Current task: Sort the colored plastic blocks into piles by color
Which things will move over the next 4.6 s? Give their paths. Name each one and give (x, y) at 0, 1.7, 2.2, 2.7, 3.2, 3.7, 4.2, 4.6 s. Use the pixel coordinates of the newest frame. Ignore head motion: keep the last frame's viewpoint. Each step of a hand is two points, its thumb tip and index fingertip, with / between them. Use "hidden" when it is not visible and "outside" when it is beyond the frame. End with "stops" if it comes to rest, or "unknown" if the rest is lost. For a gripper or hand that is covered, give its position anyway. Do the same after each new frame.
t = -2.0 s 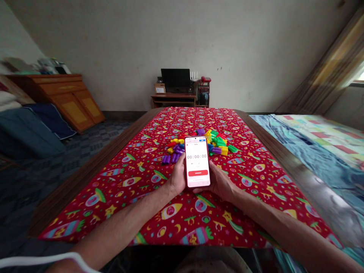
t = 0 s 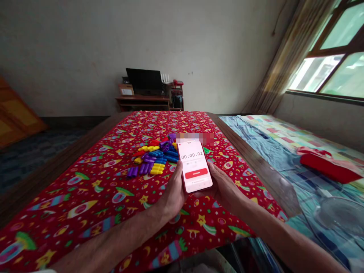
left hand: (182, 161)/(193, 156) (141, 170)/(146, 167) (137, 185)/(125, 159) (158, 152)/(154, 141) (149, 135)/(153, 134) (110, 140)/(123, 142) (156, 180)/(162, 168) (108, 207)/(104, 174)
right hand: (208, 165)/(197, 165) (299, 227)/(289, 232) (277, 146)/(266, 147) unknown

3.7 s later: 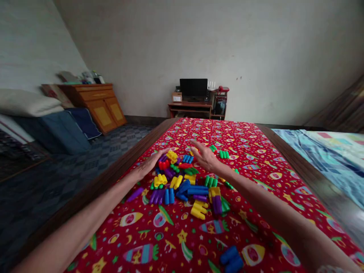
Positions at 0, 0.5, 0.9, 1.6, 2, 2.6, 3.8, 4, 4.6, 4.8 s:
left hand: (163, 151)/(171, 150) (198, 207)/(205, 193) (151, 219)/(153, 184) (149, 163)/(151, 151) (150, 154)/(153, 148) (162, 142)/(167, 141) (184, 222)/(186, 174) (208, 194)/(207, 163) (220, 186)/(214, 176) (215, 177)/(211, 165)
right hand: (191, 148)/(188, 142) (196, 156)/(192, 150) (222, 242)/(205, 201) (235, 271)/(211, 250) (213, 164)/(211, 154) (240, 156)/(235, 158) (253, 160)/(247, 165) (252, 160)/(247, 166) (226, 185)/(222, 171) (236, 177)/(232, 163)

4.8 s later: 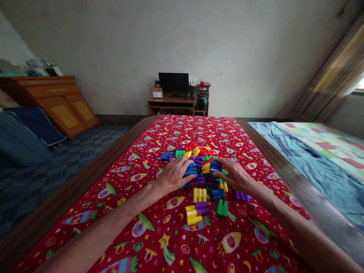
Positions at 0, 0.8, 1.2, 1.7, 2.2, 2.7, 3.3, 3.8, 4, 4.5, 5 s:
left hand: (196, 176)/(193, 163) (206, 216)/(217, 194) (191, 161)/(195, 151) (180, 142)/(186, 140) (176, 144)/(181, 147) (175, 149)/(179, 152) stops
right hand: (216, 173)/(212, 159) (217, 203)/(207, 177) (213, 155)/(210, 147) (200, 169)/(193, 163) (205, 151)/(204, 150) (212, 144)/(211, 147) (251, 142)/(248, 149) (236, 136)/(235, 142) (205, 155)/(204, 155) (236, 136)/(238, 145) (229, 138)/(228, 138)

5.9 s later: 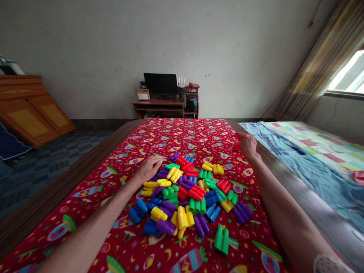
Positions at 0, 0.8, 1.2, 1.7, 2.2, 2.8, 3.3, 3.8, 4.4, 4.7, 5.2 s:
yellow plastic block: (208, 166) (208, 166) (208, 166) (208, 166) (208, 166) (208, 166) (208, 166) (196, 167) (201, 164) stops
red plastic block: (192, 173) (192, 173) (192, 173) (192, 173) (192, 173) (192, 173) (192, 173) (192, 174) (207, 145) (241, 144) hidden
right hand: (240, 139)/(235, 134) (205, 144)/(200, 144) (185, 164)/(182, 165) (228, 138)/(223, 138) (237, 140)/(233, 139) (208, 150)/(206, 150) (234, 144)/(231, 144) (195, 175)/(191, 169) (209, 151)/(209, 149) (242, 148)/(244, 147) (222, 157)/(223, 160)

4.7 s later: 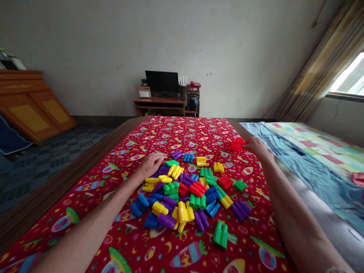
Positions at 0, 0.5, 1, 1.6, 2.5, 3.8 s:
red plastic block: (225, 183) (225, 183) (229, 159) (230, 150) hidden hidden
right hand: (243, 146)/(245, 146) (222, 155)/(223, 158) (228, 164)/(225, 157) (242, 142)/(240, 140) (200, 184)/(196, 181) (208, 158)/(205, 159)

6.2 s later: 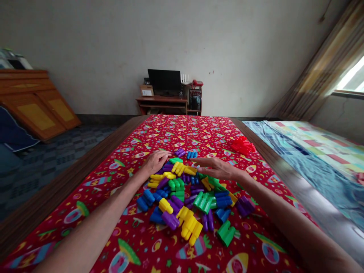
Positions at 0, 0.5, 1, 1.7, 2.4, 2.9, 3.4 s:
yellow plastic block: (202, 160) (198, 161) (210, 150) (215, 142) (215, 142) hidden hidden
yellow plastic block: (222, 165) (222, 165) (222, 165) (222, 165) (212, 165) (215, 143) (216, 143)
right hand: (198, 170)/(190, 162) (202, 158)/(196, 158) (211, 152)/(207, 151) (221, 138)/(215, 136) (211, 160)/(208, 161) (216, 140)/(213, 140) (184, 168)/(178, 163)

